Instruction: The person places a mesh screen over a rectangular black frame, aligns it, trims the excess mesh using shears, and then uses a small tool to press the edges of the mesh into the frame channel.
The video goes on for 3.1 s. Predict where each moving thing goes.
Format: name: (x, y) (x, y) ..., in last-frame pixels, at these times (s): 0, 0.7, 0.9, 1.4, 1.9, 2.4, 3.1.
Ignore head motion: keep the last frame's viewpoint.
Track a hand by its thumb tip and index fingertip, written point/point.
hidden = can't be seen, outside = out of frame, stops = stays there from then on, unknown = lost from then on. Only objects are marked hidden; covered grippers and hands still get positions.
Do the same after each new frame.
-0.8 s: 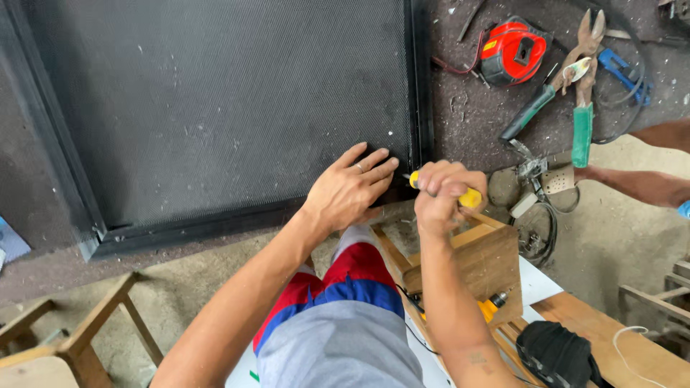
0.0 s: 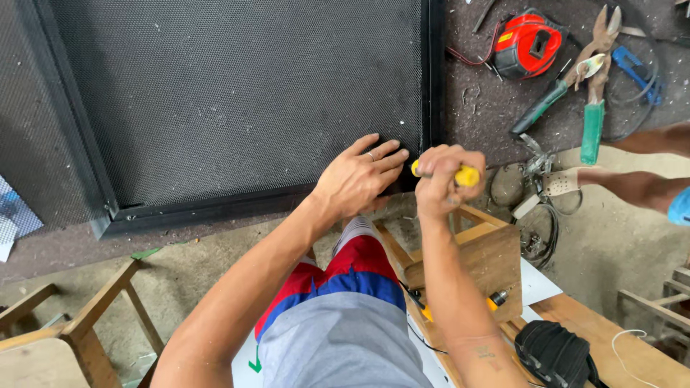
yellow and gray screwdriver: (442, 171) (451, 175) (444, 167) (455, 168) (442, 163) (469, 156) (496, 40)
left hand: (384, 203)/(396, 167) (389, 195)/(393, 168) (389, 192)/(393, 169) (387, 196)/(394, 165) (390, 192)/(396, 165) (385, 195)/(382, 166) (396, 6)/outside
right hand: (449, 154)/(449, 162) (471, 162)/(464, 165) (450, 152)/(448, 157) (487, 149)/(476, 155) (458, 143)/(455, 152) (486, 134)/(486, 137) outside/(515, 4)

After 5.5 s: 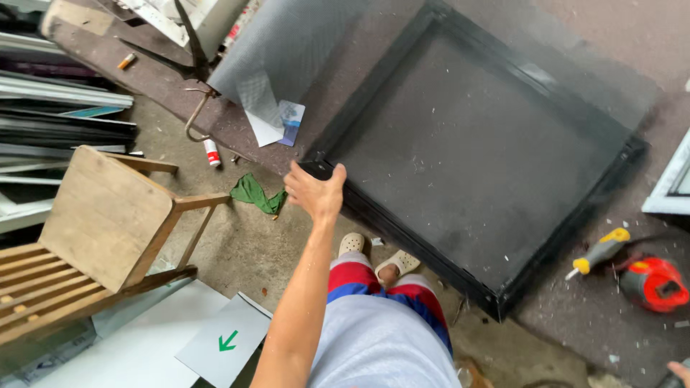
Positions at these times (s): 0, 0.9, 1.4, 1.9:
green-handled metal shears: hidden (612, 328) (620, 294) (603, 273)
rectangular black frame: (474, 156) (400, 222) stops
dark mesh screen sheet: (480, 145) (451, 222) (433, 194) (449, 176)
left hand: (341, 169)/(290, 164) (517, 231)/(533, 181) (544, 183)/(586, 140) (558, 180)/(601, 138)

